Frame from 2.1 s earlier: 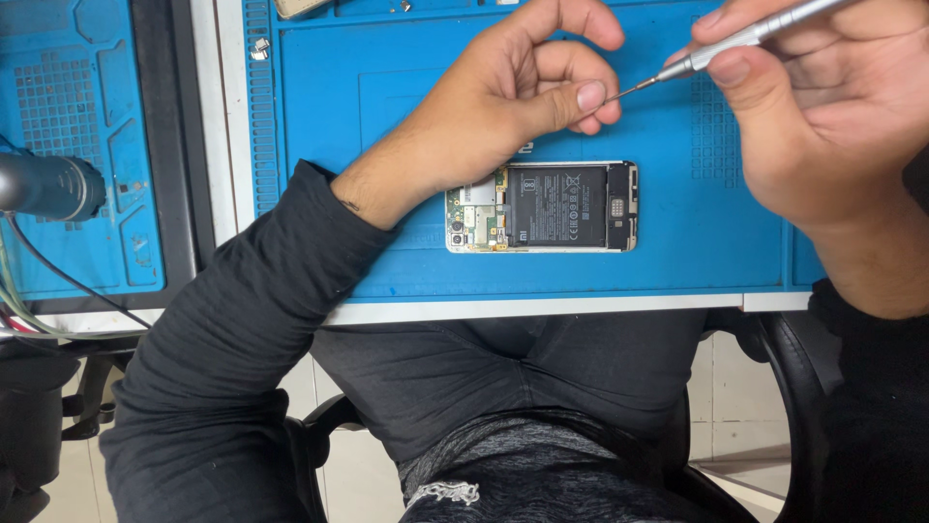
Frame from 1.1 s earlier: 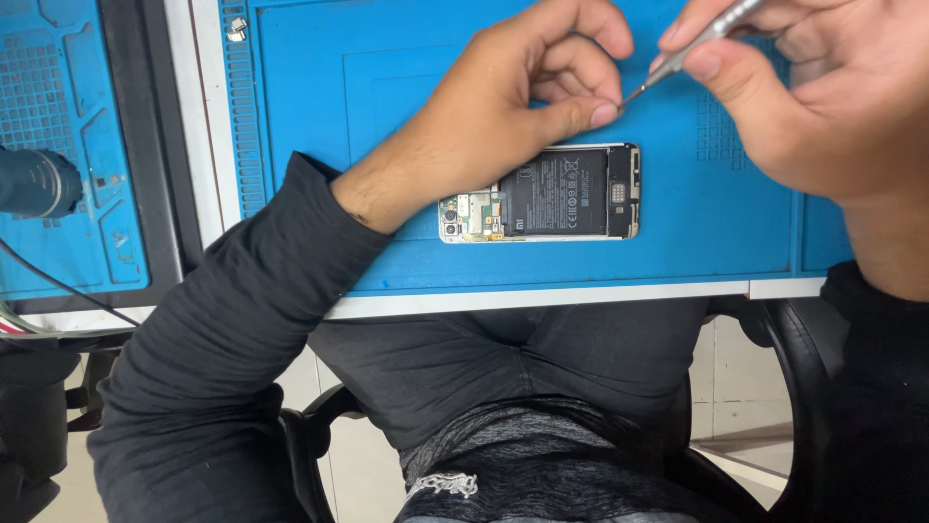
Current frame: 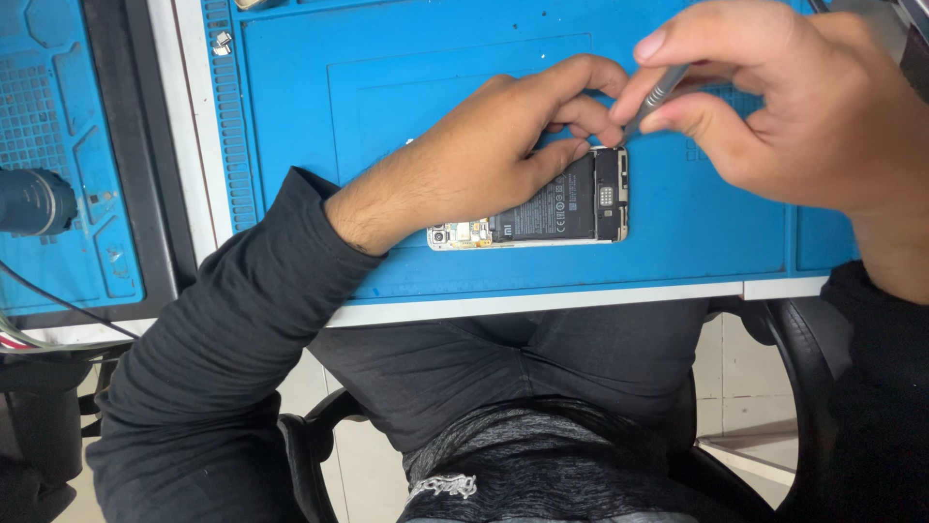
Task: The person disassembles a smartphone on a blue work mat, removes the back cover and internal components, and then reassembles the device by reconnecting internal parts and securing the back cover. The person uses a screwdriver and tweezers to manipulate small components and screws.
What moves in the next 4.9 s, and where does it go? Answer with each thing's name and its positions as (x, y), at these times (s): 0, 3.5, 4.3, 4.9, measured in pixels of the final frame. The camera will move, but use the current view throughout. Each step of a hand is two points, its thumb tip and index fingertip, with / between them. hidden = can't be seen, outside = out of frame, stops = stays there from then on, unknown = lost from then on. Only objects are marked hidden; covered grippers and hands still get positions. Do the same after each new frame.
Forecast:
opened smartphone with black battery: (531, 203) (531, 203) (515, 208) (520, 83)
silver screwdriver with red cap: (663, 87) (725, 40) hidden hidden
small black and silver camera bracket: hidden hidden (512, 78) (514, 3)
right hand: (642, 103)/(648, 38) (700, 27)/outside (542, 60)/(526, 35) outside

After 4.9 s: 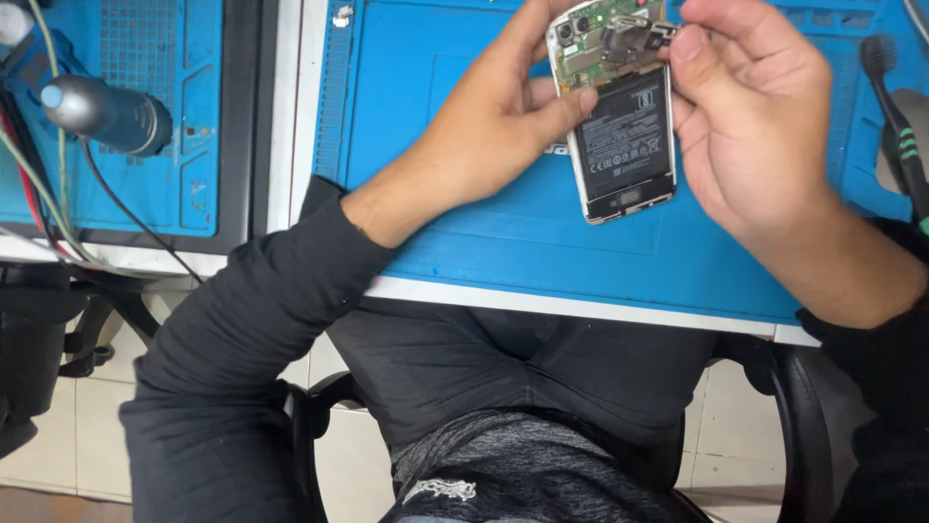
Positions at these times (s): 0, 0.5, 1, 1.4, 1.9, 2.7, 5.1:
opened smartphone with black battery: (614, 109) (635, 131) (636, 133) (636, 133) (640, 144) (620, 149) (590, 171)
small black and silver camera bracket: (627, 39) (644, 46) (643, 42) (641, 43) (653, 65) (636, 67) (596, 92)
left hand: (592, 96)/outside (615, 104)/(636, 13) (600, 61)/(635, 37) (605, 65)/(621, 23) (610, 72)/(612, 71) (597, 83)/(597, 68) (599, 36)/(602, 33)
right hand: (697, 38)/(690, 9) (697, 47)/(703, 42) (694, 42)/(704, 12) (709, 42)/(680, 34) (715, 58)/(670, 75) (702, 60)/(668, 78) unknown

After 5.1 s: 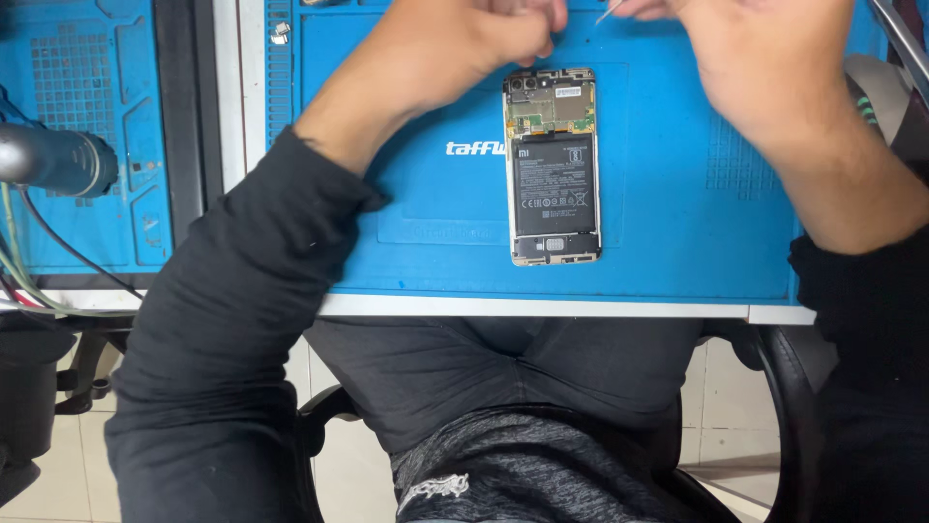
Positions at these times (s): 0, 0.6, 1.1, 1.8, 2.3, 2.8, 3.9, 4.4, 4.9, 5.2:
silver screwdriver with red cap: hidden outside outside (606, 31) (588, 40) (579, 50) (607, 49) (608, 43) (611, 44) (638, 21)
left hand: (551, 24)/(555, 20) (580, 85)/(570, 30) (583, 75)/(561, 22) (548, 65)/(554, 41) (528, 57)/(541, 56) (536, 121)/(546, 59) unknown

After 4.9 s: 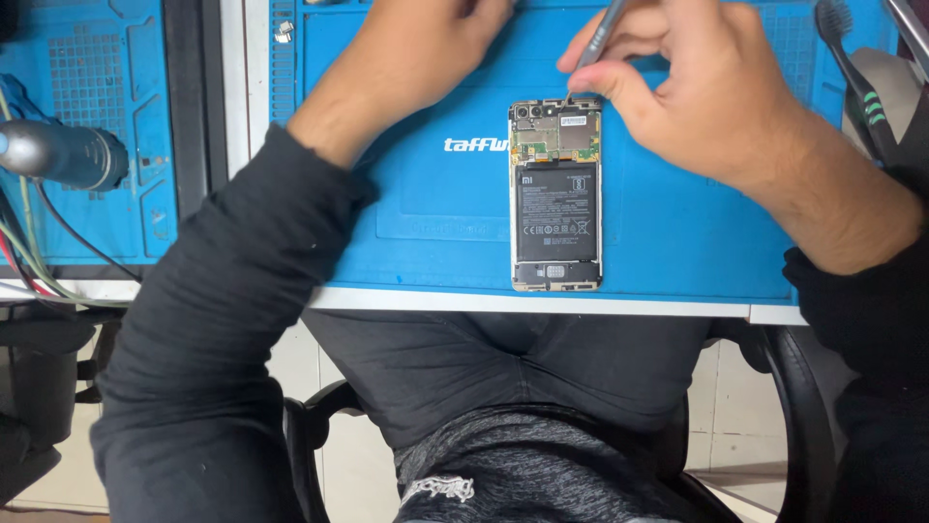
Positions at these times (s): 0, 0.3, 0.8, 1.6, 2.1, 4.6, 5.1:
silver screwdriver with red cap: (599, 35) (628, 11) (626, 13) (627, 14) outside (637, 23) (654, 30)
left hand: (505, 1)/(501, 7) (546, 50)/(546, 36) (560, 63)/(561, 44) (564, 58)/(562, 31) (569, 57)/(558, 22) unknown
right hand: (593, 67)/(599, 41) (655, 19)/(647, 27) (672, 13)/(671, 13) (676, 9)/outside (651, 10)/outside (632, 38)/(620, 45) (638, 73)/(646, 58)

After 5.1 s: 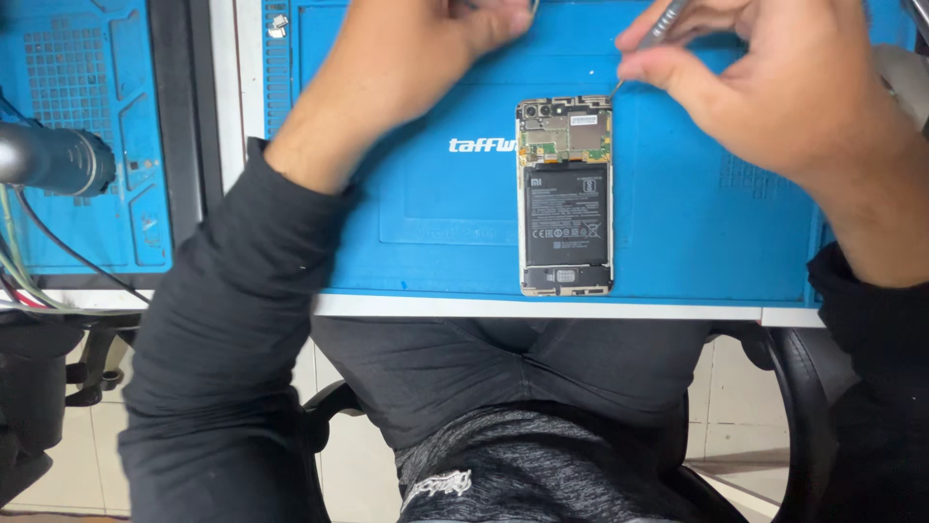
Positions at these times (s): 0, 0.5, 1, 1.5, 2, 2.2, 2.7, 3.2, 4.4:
silver screwdriver with red cap: (665, 20) (683, 12) (686, 12) (683, 16) (679, 18) (679, 18) (660, 28) stops
left hand: (525, 13)/(517, 7) (573, 60)/(582, 36) (574, 57)/(589, 35) (567, 57)/(581, 34) (572, 65)/(587, 38) (573, 60)/(587, 37) (565, 56)/(582, 35) (570, 65)/(590, 39) (568, 61)/(591, 41)
right hand: (648, 66)/(656, 50) (662, 61)/(665, 55) (666, 52)/(662, 53) (675, 47)/(665, 51) (680, 41)/(663, 48) (683, 39)/(660, 50) (692, 33)/(662, 48) (673, 29)/(654, 47) (677, 40)/(668, 44)

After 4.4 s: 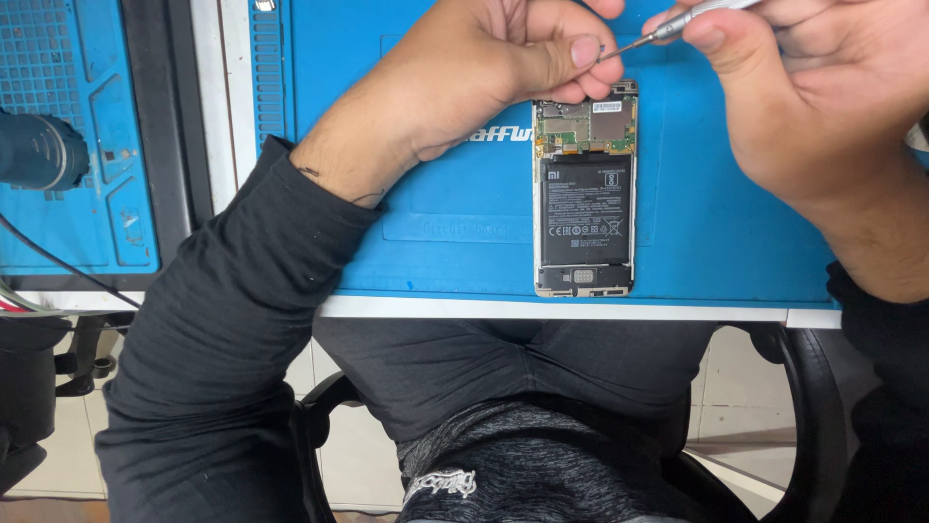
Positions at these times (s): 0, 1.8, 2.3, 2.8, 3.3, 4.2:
silver screwdriver with red cap: (703, 10) (658, 42) (610, 48) (624, 28) (642, 19) outside
right hand: (721, 19)/(710, 23) (664, 57)/(669, 39) (634, 69)/(633, 53) (638, 7)/outside (623, 27)/outside (625, 13)/outside

